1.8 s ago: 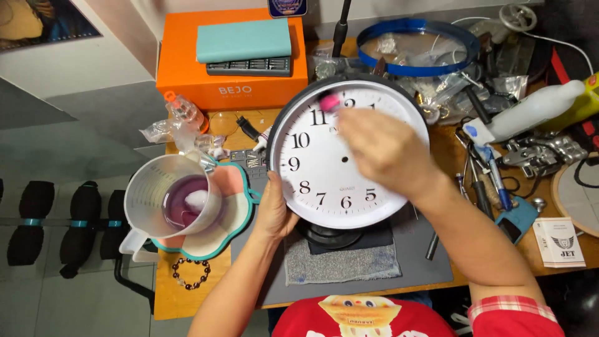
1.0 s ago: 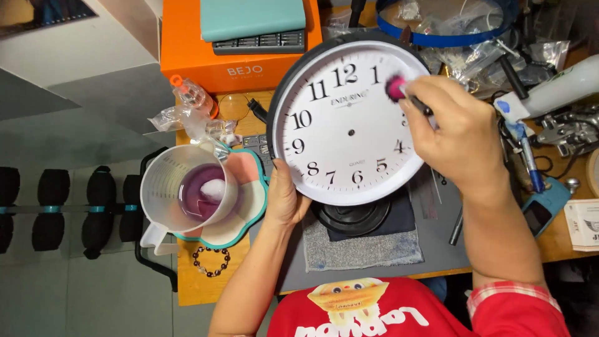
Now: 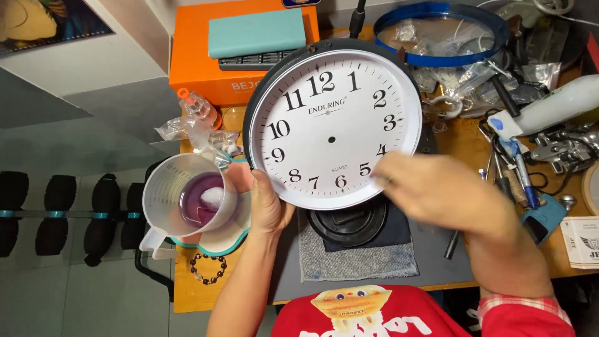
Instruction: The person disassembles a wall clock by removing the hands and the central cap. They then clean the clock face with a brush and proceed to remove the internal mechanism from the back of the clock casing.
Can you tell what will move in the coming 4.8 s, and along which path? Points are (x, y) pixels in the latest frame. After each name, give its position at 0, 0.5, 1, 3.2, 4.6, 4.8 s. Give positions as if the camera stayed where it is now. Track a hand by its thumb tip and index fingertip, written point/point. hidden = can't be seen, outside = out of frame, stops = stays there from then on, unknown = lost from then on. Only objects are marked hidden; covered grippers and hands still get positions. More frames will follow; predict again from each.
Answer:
white-faced wall clock with black rim: (332, 129) (360, 139) (331, 123) hidden hidden hidden
pink-tipped brush with black handle: (379, 178) (335, 206) (379, 174) hidden (353, 213) (355, 207)
round black plastic back plate: (345, 220) (345, 220) (345, 220) (345, 220) (307, 158) (311, 165)
left hand: (254, 163)/(276, 137) (273, 165)/(302, 144) (257, 168)/(278, 134) (341, 233)/(327, 174) (313, 189)/(295, 157) (313, 198)/(298, 160)
right hand: (373, 153)/(363, 144) (355, 194)/(334, 186) (395, 161)/(388, 160) unknown

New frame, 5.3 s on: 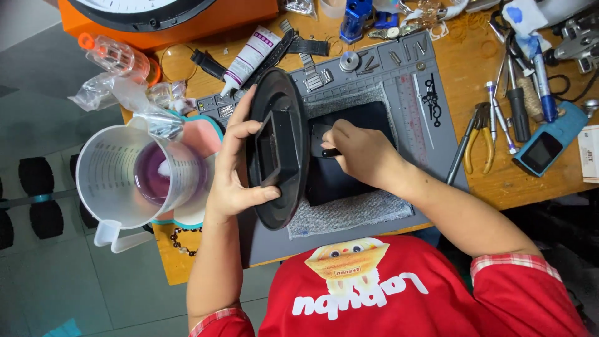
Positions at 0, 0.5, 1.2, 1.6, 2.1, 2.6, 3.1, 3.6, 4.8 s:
pink-tipped brush with black handle: (329, 153) (418, 101) (357, 144) (356, 150) (371, 123) (365, 138) (361, 136) (387, 92) (380, 96)
round black plastic back plate: (278, 148) (346, 168) stops
square black clock mechanism: (323, 136) (386, 86) (329, 134) (328, 150) (300, 130) (310, 132) (312, 129) (300, 129) (317, 145)
left hand: (277, 192)/(265, 131) (337, 196)/(331, 151) (321, 153)/(316, 122) (331, 174)/(311, 126) (291, 137)/(290, 112) (305, 151)/(292, 109) (304, 152)/(298, 119) (279, 130)/(298, 111) (331, 179)/(323, 125)
right hand: (343, 152)/(334, 143) (391, 90)/(401, 96) (338, 137)/(335, 134) (330, 145)/(333, 146) (341, 128)/(338, 118) (340, 141)/(337, 119) (335, 144)/(333, 125) (371, 98)/(377, 82) (329, 135)/(329, 132)

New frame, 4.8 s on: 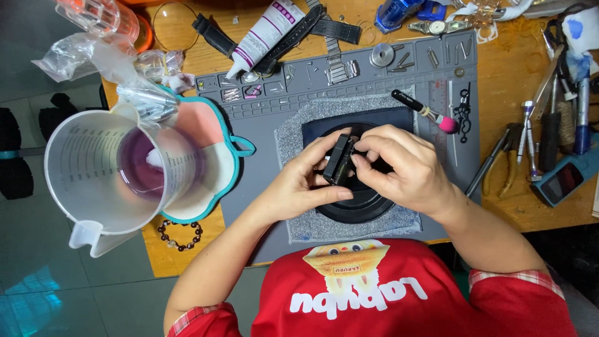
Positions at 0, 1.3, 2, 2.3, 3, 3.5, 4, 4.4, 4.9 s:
square black clock mechanism: (340, 159) (322, 134) (338, 139) (349, 156) (351, 160) (352, 160) (352, 162) (353, 162) (347, 152)
left hand: (348, 196)/(345, 131) (320, 158)/(324, 132) (334, 166)/(340, 133) (348, 183)/(350, 133) (360, 196)/(355, 129) (359, 196)/(355, 129) (358, 196)/(355, 132) (355, 195)/(353, 134) (341, 176)/(350, 134)
right hand: (355, 148)/(357, 147) (425, 112)/(428, 103) (396, 116)/(387, 114) (368, 134)/(354, 133) (369, 138)/(358, 147) (372, 138)/(358, 147) (371, 140)/(362, 151) (368, 140)/(359, 149) (375, 131)/(361, 136)

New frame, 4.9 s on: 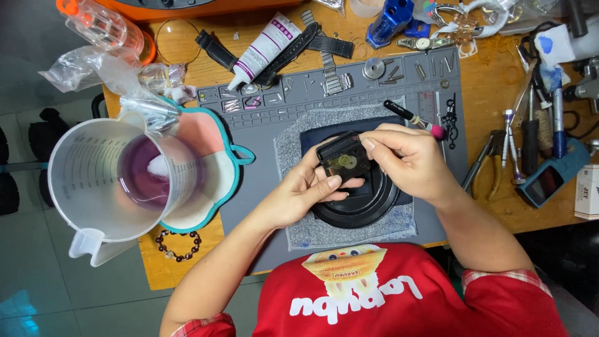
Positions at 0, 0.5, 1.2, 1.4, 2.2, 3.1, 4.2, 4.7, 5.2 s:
square black clock mechanism: (343, 158) (349, 170) (343, 162) (345, 165) (345, 165) (331, 152) (328, 158) (323, 154) (325, 160)
left hand: (339, 180)/(346, 142) (349, 195)/(349, 140) (339, 183)/(342, 140) (347, 193)/(346, 141) (327, 170)/(340, 133) (341, 176)/(322, 129) (341, 171)/(326, 134) (339, 168)/(311, 141) (344, 177)/(304, 141)
right hand: (369, 138)/(357, 143) (364, 147)/(353, 148) (367, 143)/(356, 142) (367, 143)/(356, 143) (366, 142)/(359, 147) (348, 169)/(341, 158) (348, 170)/(340, 158) (344, 169)/(337, 160) (357, 176)/(348, 169)

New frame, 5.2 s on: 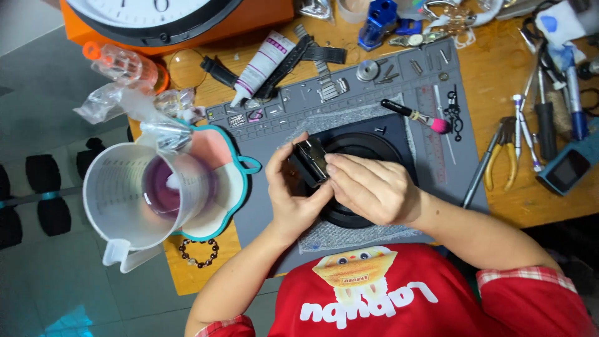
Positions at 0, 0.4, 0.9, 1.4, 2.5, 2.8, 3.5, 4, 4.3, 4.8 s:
square black clock mechanism: (311, 162) (321, 158) (322, 151) (324, 156) (344, 253) (330, 188) (340, 159) (387, 104) (479, 103) (360, 184)
tiny black plastic part: (380, 130) (378, 130) (357, 153) (341, 158) hidden hidden hidden hidden hidden hidden
left hand: (336, 177)/(292, 146) (315, 175)/(313, 128) (322, 166)/(313, 136) (335, 172)/(327, 142) (345, 242)/(343, 248) (343, 204)/(330, 183) (318, 167)/(337, 163) (317, 172)/(302, 172) (302, 165)/(300, 172) (310, 166)/(313, 164)
right hand: (338, 174)/(329, 168) (390, 130)/(387, 129) (366, 155)/(358, 146) (351, 156)/(341, 150) (368, 257)/(359, 232) (356, 193)/(349, 181) (362, 141)/(337, 147) (410, 110)/(394, 99) (499, 110)/(489, 98) (423, 155)/(382, 155)

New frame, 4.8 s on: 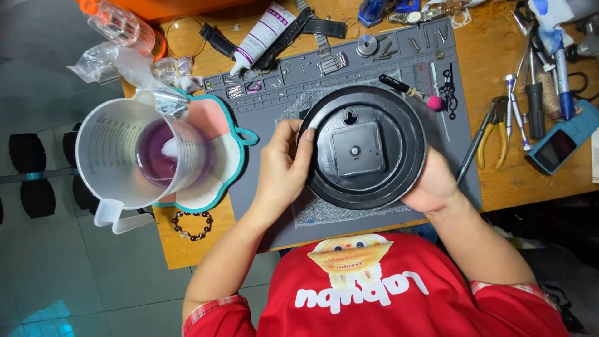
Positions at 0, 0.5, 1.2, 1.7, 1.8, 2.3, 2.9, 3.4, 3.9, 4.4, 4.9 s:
round black plastic back plate: (360, 148) (364, 146) (356, 144) (359, 143) (363, 145) (363, 134) (355, 141) stops
square black clock mechanism: (356, 150) (361, 146) (355, 143) (351, 143) (356, 142) (358, 134) (351, 139) stops
left hand: (307, 132)/(310, 131) (327, 144)/(331, 140) (318, 133)/(317, 117) (349, 170)/(330, 113) (348, 171)/(330, 111) (349, 160)/(334, 115) (343, 166)/(339, 121) (345, 166)/(336, 124) (344, 167)/(335, 125) (343, 166)/(333, 120) (320, 139)/(298, 101)
right hand: (418, 122)/(378, 123) (386, 137)/(377, 128) (383, 138)/(375, 119) (382, 138)/(377, 117) (384, 135)/(379, 114) (389, 106)/(387, 93) (360, 138)/(357, 130) (353, 141)/(352, 137) (354, 140)/(353, 137) (350, 123)/(348, 113) outside

